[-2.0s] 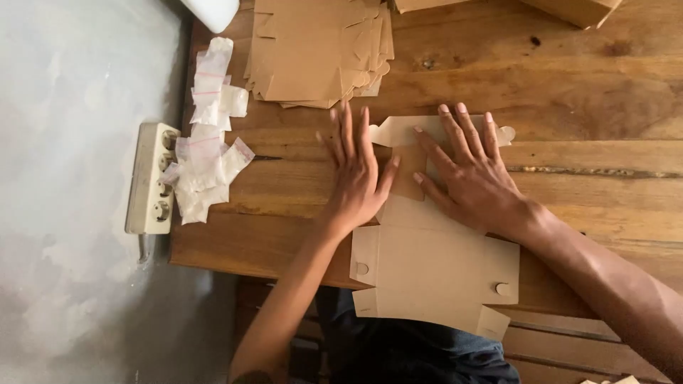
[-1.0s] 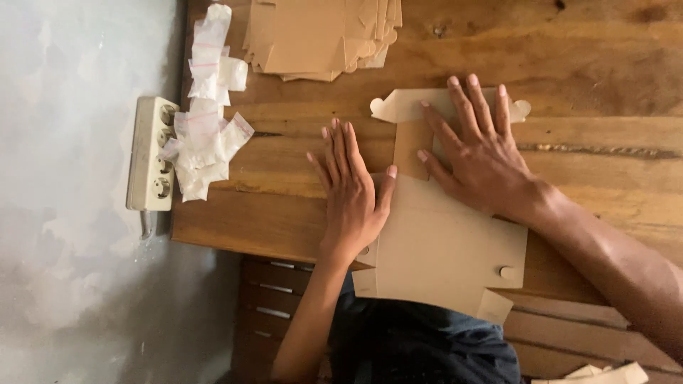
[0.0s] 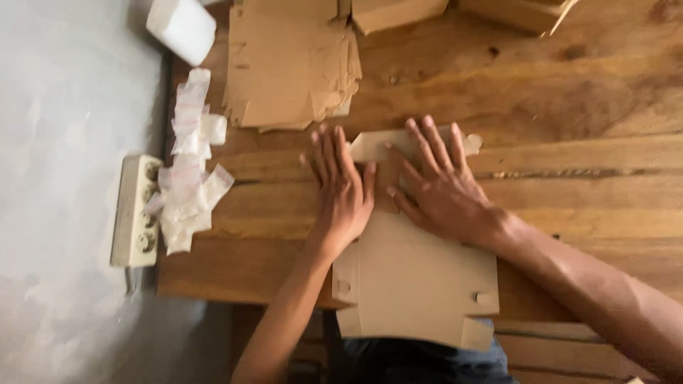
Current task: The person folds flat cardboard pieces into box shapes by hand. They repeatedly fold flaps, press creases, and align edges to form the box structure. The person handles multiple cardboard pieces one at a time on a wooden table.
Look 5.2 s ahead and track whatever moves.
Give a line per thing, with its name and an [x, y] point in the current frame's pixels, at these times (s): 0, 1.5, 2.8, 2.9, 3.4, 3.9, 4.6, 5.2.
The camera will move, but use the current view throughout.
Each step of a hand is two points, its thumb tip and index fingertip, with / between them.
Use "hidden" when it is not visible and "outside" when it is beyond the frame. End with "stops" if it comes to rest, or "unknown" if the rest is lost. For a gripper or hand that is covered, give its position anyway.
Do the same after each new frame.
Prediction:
brown die-cut cardboard box blank: [416, 237] [415, 236] [455, 208] [438, 220] [437, 206] [438, 211] [436, 209] [426, 210]
left hand: [372, 164]/[336, 130] [383, 211]/[326, 153] [380, 234]/[386, 199] [363, 203]/[382, 198] [357, 164]/[312, 130] [427, 175]/[419, 125] [443, 194]/[443, 148] [433, 205]/[431, 154]
right hand: [391, 191]/[389, 146] [397, 188]/[397, 151] [487, 163]/[458, 153] [483, 155]/[460, 124] [499, 113]/[504, 104] [464, 136]/[452, 118] [463, 150]/[460, 124] [454, 166]/[501, 113]

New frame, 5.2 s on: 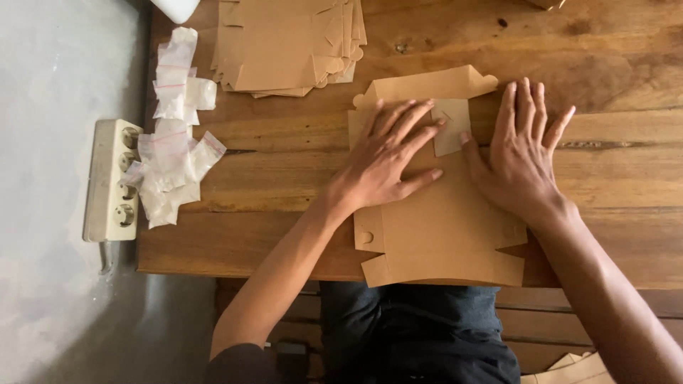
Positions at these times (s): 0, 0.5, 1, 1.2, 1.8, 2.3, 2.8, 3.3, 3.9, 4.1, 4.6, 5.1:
brown die-cut cardboard box blank: [432, 181] [431, 180] [418, 183] stops
left hand: [442, 174]/[438, 125] [438, 176]/[434, 128] [423, 155]/[427, 134] [423, 153]/[429, 104] [428, 155]/[425, 137] [428, 156]/[425, 137] [429, 157]/[425, 137] [431, 156]/[428, 135] [435, 151]/[430, 132] [435, 151]/[431, 133] [435, 151]/[432, 130] [433, 151]/[429, 134]
right hand: [465, 135]/[512, 82] [457, 87]/[510, 38] [456, 143]/[483, 64] [453, 160]/[477, 69] [451, 110]/[480, 42] [451, 140]/[482, 46] [455, 160]/[466, 56] [448, 108]/[473, 43] [444, 127]/[476, 49] [445, 152]/[477, 53] [443, 155]/[477, 49] [444, 97]/[489, 26]

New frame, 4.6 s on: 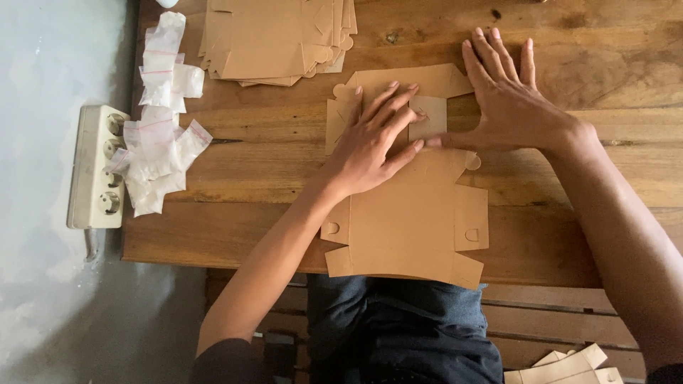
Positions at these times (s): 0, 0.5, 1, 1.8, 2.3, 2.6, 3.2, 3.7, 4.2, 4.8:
left hand: [422, 145]/[420, 122] [420, 144]/[417, 127] [354, 89]/[348, 95] [333, 111]/[323, 102] [369, 119]/[374, 119] [367, 132]/[362, 89] [363, 121]/[305, 83] [367, 79]/[315, 46] [357, 144]/[311, 109] [357, 124]/[318, 83]
right hand: [430, 148]/[468, 39] [433, 89]/[482, 16] [444, 143]/[432, 64] [431, 143]/[393, 108] [433, 144]/[388, 91] [437, 135]/[385, 112] [438, 145]/[386, 113] [435, 141]/[390, 109] [432, 151]/[377, 127] [429, 153]/[373, 143]

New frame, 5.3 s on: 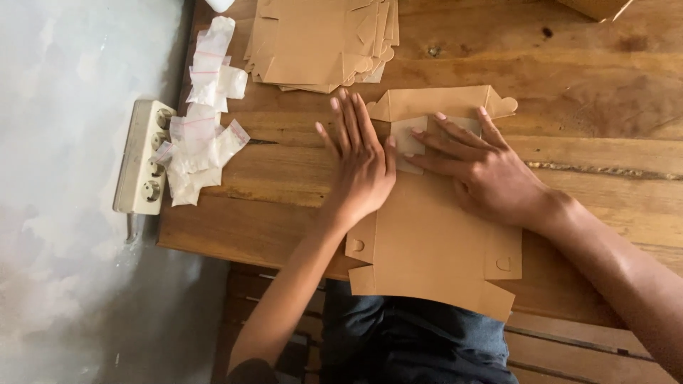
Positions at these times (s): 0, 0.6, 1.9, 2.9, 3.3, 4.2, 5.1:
brown die-cut cardboard box blank: [435, 198] [436, 202] [436, 201] [441, 203] [442, 204] [378, 119] [418, 162]
left hand: [390, 136]/[355, 98] [390, 150]/[359, 110] [394, 132]/[356, 91] [396, 180]/[346, 137] [402, 175]/[371, 145] [414, 184]/[406, 182] [449, 236]/[483, 121]
right hand: [463, 172]/[406, 154] [461, 174]/[406, 156] [459, 167]/[406, 153] [462, 174]/[409, 156] [480, 135]/[476, 126] [566, 59]/[539, 57] [543, 136]/[593, 172]

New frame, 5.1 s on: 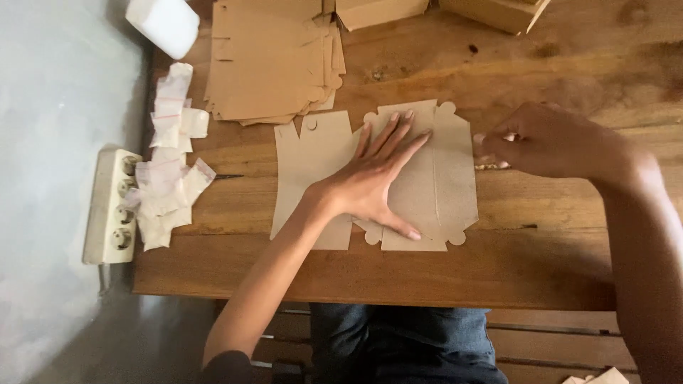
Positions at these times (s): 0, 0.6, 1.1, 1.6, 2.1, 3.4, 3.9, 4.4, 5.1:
brown die-cut cardboard box blank: [376, 177] [373, 177] [357, 179] stops
left hand: [414, 243]/[428, 133] [421, 240]/[422, 132] [425, 210]/[402, 102] [425, 209]/[421, 128] [423, 228]/[421, 129] [424, 190]/[415, 124] [423, 204]/[412, 125] [425, 201]/[411, 119] [418, 200]/[410, 122]
right hand: [480, 140]/[528, 167] [473, 148]/[483, 177] [434, 167]/[427, 165] [429, 196]/[449, 170] [431, 217]/[484, 161] [425, 164]/[456, 111] [429, 201]/[457, 144] [415, 123]/[450, 69] [429, 213]/[449, 155]

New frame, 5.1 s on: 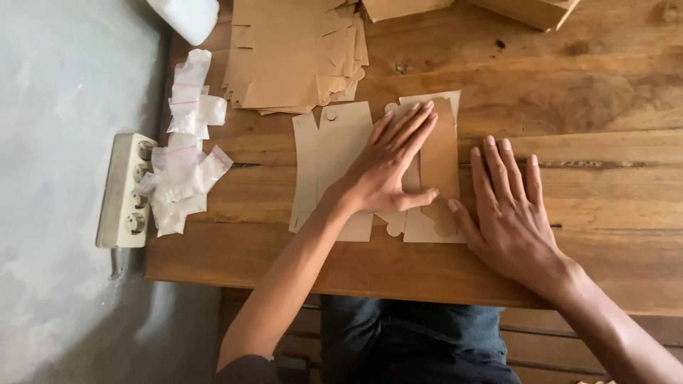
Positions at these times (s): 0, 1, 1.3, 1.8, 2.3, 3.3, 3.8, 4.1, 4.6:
brown die-cut cardboard box blank: [377, 170] [381, 170] [382, 167] [381, 169] [380, 167] [381, 169] [384, 168] [388, 165] [418, 138]
left hand: [440, 195]/[435, 115] [442, 193]/[436, 115] [438, 193]/[436, 114] [439, 193]/[431, 108] [441, 192]/[431, 107] [445, 193]/[425, 99] [407, 133]/[395, 77] [367, 112]/[370, 83] [263, 79]/[370, 83]
right hand: [452, 207]/[476, 149] [444, 133]/[472, 81] [451, 199]/[481, 138] [448, 157]/[477, 97] [451, 117]/[488, 59] [442, 130]/[477, 69] [476, 141]/[421, 118] [496, 134]/[468, 131] [497, 88]/[518, 78]

